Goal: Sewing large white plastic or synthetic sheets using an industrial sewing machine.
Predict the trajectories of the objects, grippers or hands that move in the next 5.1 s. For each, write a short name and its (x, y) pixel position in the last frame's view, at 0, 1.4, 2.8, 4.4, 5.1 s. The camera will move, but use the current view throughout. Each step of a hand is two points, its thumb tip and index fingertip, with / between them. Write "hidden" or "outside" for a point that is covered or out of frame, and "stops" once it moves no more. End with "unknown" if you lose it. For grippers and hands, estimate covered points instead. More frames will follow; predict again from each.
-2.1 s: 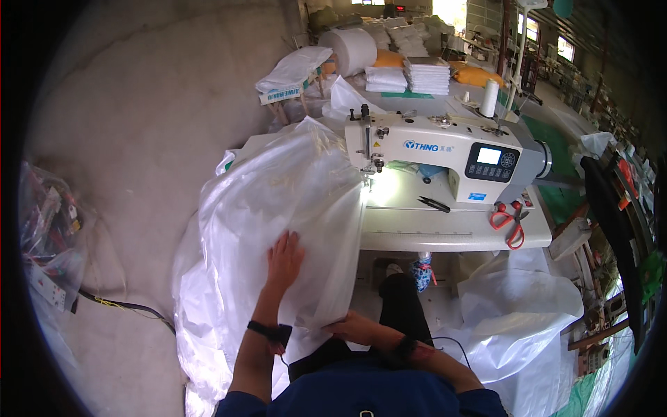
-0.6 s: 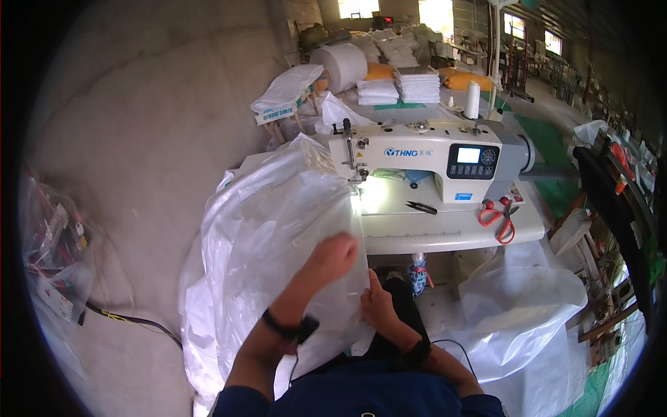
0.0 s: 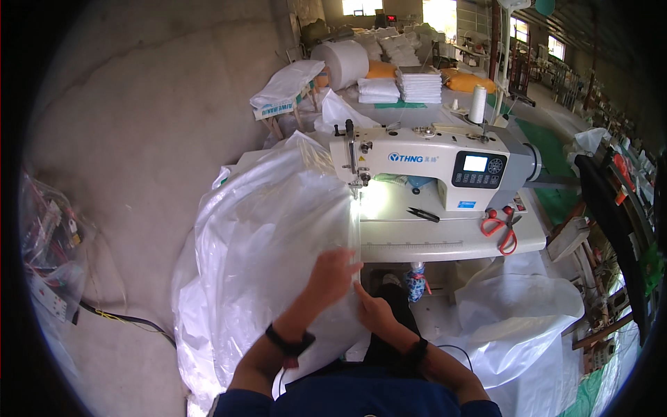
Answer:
large translucent white plastic sheet: (275, 250) (271, 251) (265, 239) stops
left hand: (350, 275)/(361, 263) (351, 331)/(348, 323) (329, 214)/(334, 203) (354, 213)/(356, 206) (308, 253)/(297, 236)
right hand: (360, 306)/(358, 283) (351, 274)/(357, 258) (355, 322)/(349, 324) (358, 271)/(367, 257) (344, 314)/(343, 309)

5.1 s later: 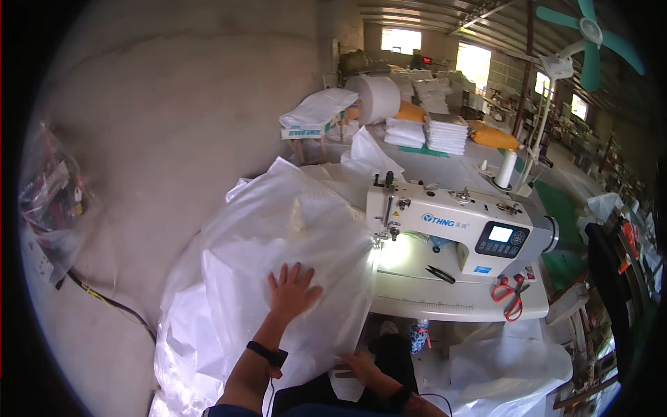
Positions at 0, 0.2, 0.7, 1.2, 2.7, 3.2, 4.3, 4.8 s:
white sewing thread: hidden hidden hidden hidden hidden (374, 245) (381, 283) (369, 328)
left hand: (319, 291)/(311, 272) (317, 274)/(311, 256) (314, 268)/(309, 251) (325, 331)/(320, 331) (365, 287)/(363, 285) (361, 303)/(361, 302) (370, 280)/(364, 284) (357, 353)/(350, 353)
right hand: (343, 354)/(342, 349) (330, 354)/(325, 346) (332, 376)/(329, 379) (329, 396)/(321, 391) (389, 339)/(382, 339) (374, 243)/(378, 246) (388, 289)/(384, 292) (378, 320)/(371, 322)

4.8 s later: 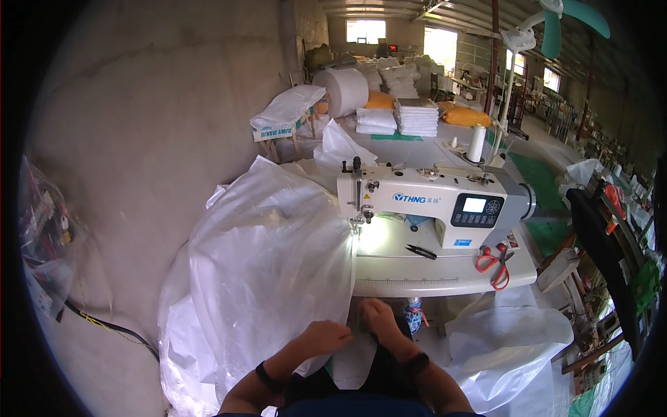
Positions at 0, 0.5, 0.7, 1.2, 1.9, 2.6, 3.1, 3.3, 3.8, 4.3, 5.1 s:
black thread snips: (421, 251) (421, 251) (421, 251) (421, 251) (421, 251) (366, 330) (405, 327) (392, 324) (378, 331) (403, 327) (431, 328)
white sewing thread: (356, 313) (372, 310) (373, 333) (369, 320) (373, 345) (359, 328) (356, 330) (353, 326) (377, 316) (397, 317) (400, 317)
left hand: (349, 339)/(342, 340) (367, 318)/(371, 311) (365, 347)/(366, 343) (367, 392)/(373, 386) (365, 343)/(367, 340) (355, 332)/(357, 327) (353, 329)/(351, 327) (349, 322)/(350, 320) (370, 311)/(370, 309) (386, 309)/(387, 313) (384, 304)/(394, 297)
right hand: (365, 304)/(358, 307) (377, 315)/(376, 314) (378, 326)/(380, 326) (373, 323)/(359, 326) (426, 264)/(428, 262) (377, 332)/(378, 326) (402, 335)/(400, 340) (401, 334)/(399, 335) (383, 344)/(380, 339) (397, 336)/(396, 327) (408, 334)/(416, 323)

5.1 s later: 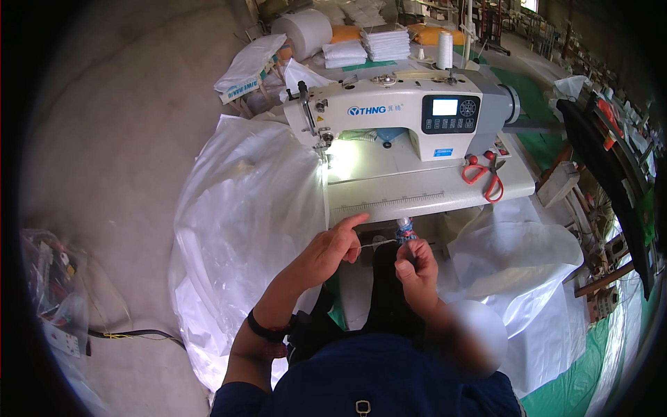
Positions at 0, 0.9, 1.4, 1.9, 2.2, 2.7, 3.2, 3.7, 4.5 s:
black thread snips: (410, 253) (381, 255) (369, 256) (373, 245) (369, 249) (389, 178) (395, 169) stops
white sewing thread: (375, 244) (363, 239) (367, 241) (367, 238) (362, 242) (348, 223) (337, 206) (338, 212) (313, 158)
left hand: (347, 231)/(366, 222) (357, 235)/(357, 234) (365, 234)/(364, 235) (359, 238)/(362, 236) (355, 240)/(360, 236) (342, 226)/(346, 225) (331, 209)/(336, 206) (332, 221)/(333, 218) (301, 212)/(302, 212)
right hand: (390, 263)/(397, 249) (411, 257)/(404, 264) (373, 266)/(361, 275) (371, 253)/(366, 252) (372, 259)/(377, 248) (392, 189)/(400, 189) (347, 216)/(338, 193) (351, 213)/(349, 213) (316, 157)/(312, 159)

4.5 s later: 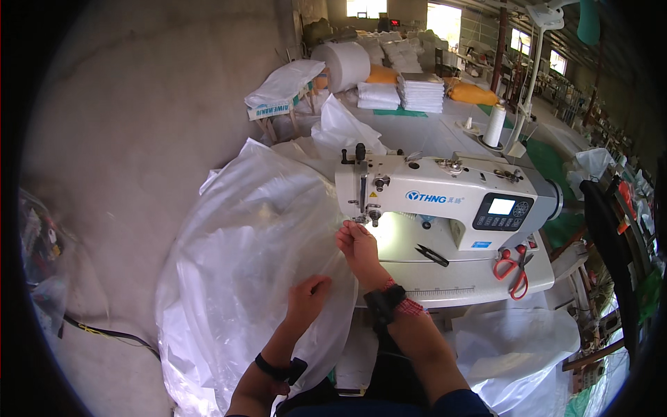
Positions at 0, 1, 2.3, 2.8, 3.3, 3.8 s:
white sewing thread: (348, 223) (351, 226) (352, 231) (356, 236) (360, 231) (359, 231)
left hand: (327, 282)/(327, 280) (343, 299)/(343, 295) (352, 236)/(351, 235) (353, 242)/(353, 239) (347, 234)/(346, 231) (347, 231)/(345, 228)
right hand: (352, 223)/(346, 223) (349, 227)/(348, 227) (501, 223)/(498, 215) (359, 242)/(358, 235) (373, 233)/(374, 237) (370, 233)/(371, 237)

